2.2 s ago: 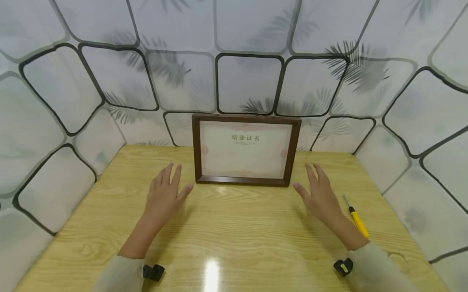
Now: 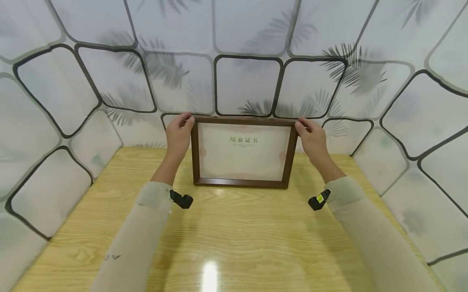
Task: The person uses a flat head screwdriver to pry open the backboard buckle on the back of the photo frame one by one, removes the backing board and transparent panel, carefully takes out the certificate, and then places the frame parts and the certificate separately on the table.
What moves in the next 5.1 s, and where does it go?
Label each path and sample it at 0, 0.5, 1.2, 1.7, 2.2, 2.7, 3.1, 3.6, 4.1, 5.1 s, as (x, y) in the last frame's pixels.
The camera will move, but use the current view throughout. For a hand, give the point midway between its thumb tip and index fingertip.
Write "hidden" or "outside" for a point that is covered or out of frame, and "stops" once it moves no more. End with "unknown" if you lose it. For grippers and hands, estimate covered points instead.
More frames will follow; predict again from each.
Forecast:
brown wooden photo frame: (243, 152) (244, 150) (244, 151) (243, 154) (244, 161) (244, 168) (245, 176) (246, 181) (247, 182) (247, 184)
left hand: (192, 115) (192, 115) (190, 122) (186, 131) (184, 145) (182, 159) (184, 174) (187, 185) (191, 191) (196, 200)
right hand: (297, 120) (297, 120) (303, 127) (305, 137) (309, 149) (312, 164) (313, 177) (312, 186) (310, 191) (304, 202)

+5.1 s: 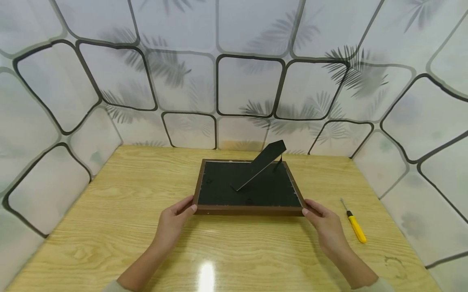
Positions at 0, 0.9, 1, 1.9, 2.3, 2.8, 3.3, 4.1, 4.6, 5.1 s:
brown wooden photo frame: (247, 185) (246, 188) (246, 188) (247, 188) (248, 189) (249, 193) (251, 195) (250, 194) (247, 196) (245, 199)
left hand: (196, 200) (196, 206) (196, 206) (195, 212) (195, 210) (193, 197) (193, 190) (193, 194) (191, 187) (192, 175)
right hand: (304, 204) (299, 210) (299, 211) (293, 185) (293, 189) (296, 202) (297, 206) (301, 177) (301, 186) (301, 204)

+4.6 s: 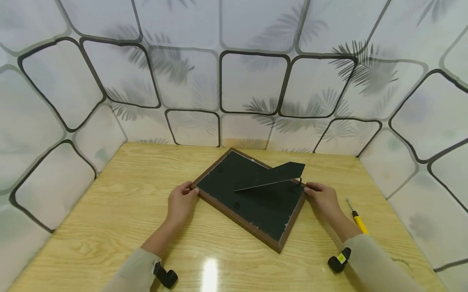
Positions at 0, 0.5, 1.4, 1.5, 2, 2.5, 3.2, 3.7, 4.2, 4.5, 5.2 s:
left hand: (194, 185) (196, 173) (206, 194) (209, 196) (212, 188) (217, 178) (217, 182) (216, 189) stops
right hand: (305, 185) (305, 203) (290, 188) (289, 189) (290, 199) (290, 204) (291, 198) (289, 182) (286, 191) (285, 198) (284, 210)

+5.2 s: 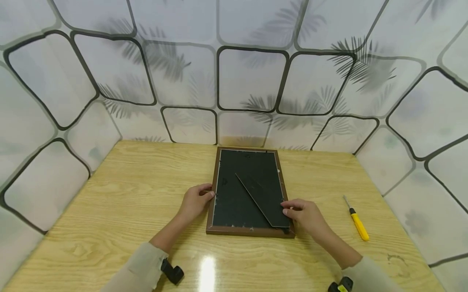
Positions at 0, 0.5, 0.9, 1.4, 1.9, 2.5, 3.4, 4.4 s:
right hand: (282, 208) (281, 210) (281, 211) (282, 210) (283, 204) (302, 197) (357, 206) (355, 215)

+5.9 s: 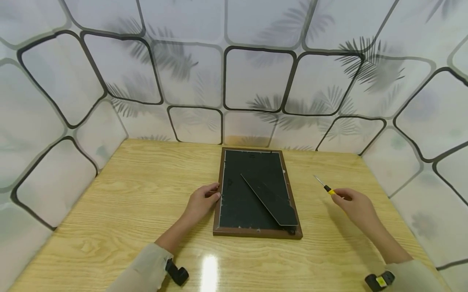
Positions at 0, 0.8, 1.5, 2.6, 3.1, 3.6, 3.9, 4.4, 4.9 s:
yellow-handled flat head screwdriver: (331, 192) (300, 177) (277, 163) (247, 160) stops
right hand: (331, 194) (303, 178) (277, 163) (248, 159) stops

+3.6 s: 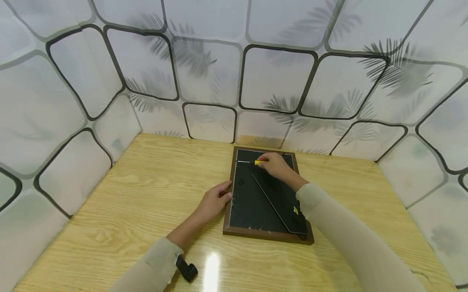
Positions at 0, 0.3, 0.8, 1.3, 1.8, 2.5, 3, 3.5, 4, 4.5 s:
yellow-handled flat head screwdriver: (257, 163) (257, 163) (256, 162) (257, 163) (256, 162) (256, 160) (254, 154) (253, 153) (250, 151) (246, 150)
right hand: (258, 162) (257, 162) (256, 162) (257, 162) (257, 162) (259, 159) (256, 151) (256, 151) (252, 149) (247, 147)

